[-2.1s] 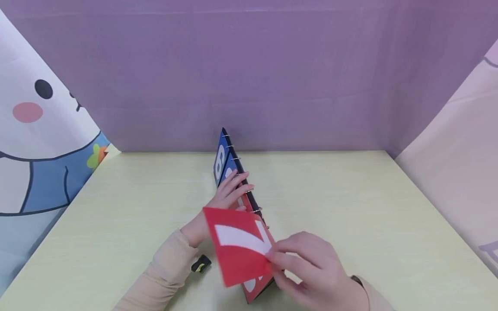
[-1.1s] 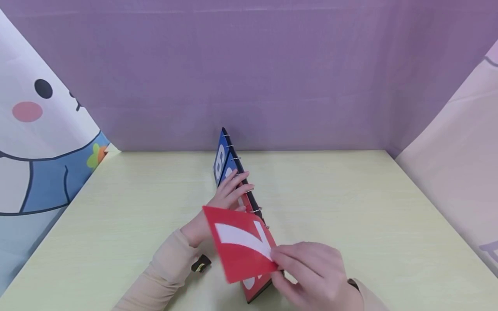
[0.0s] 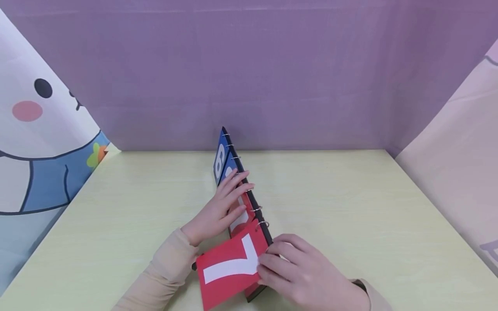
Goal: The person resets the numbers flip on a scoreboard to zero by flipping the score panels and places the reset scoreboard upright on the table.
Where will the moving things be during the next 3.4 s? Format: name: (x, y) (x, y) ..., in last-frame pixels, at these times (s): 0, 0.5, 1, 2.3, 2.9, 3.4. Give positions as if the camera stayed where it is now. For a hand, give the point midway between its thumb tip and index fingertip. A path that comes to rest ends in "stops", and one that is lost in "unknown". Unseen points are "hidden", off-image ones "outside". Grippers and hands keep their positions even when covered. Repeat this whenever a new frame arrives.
red number card (6/7): (232, 267) (252, 261) stops
right hand: (255, 278) (260, 281) (264, 254) (266, 236) (267, 244) (277, 242)

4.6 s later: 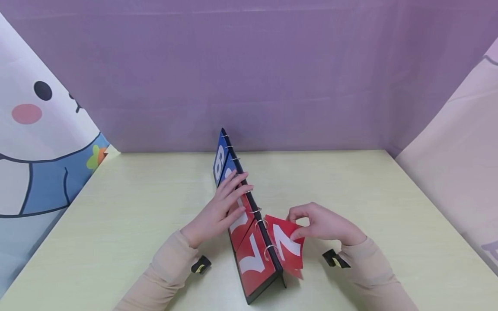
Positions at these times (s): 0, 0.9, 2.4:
red number card (7/8): (286, 241) (296, 234) (305, 212)
right hand: (288, 237) (299, 219) (301, 224)

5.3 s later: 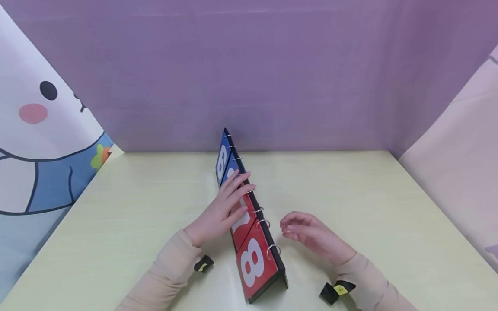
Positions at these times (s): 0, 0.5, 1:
right hand: (283, 228) (272, 245) (280, 249)

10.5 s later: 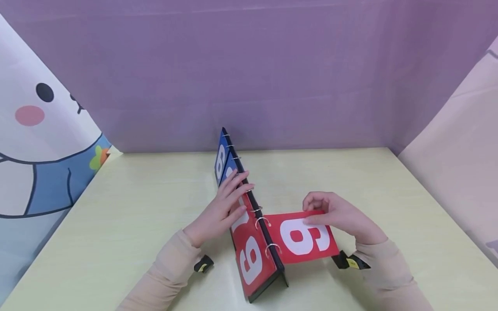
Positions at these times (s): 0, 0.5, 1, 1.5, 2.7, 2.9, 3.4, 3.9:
red number card (9/0): (302, 236) (310, 229) (316, 216) (314, 211) (222, 270) (229, 270) (232, 267) (252, 263)
right hand: (304, 218) (316, 208) (342, 177) (321, 202) (258, 265) (256, 270) (258, 273) (265, 284)

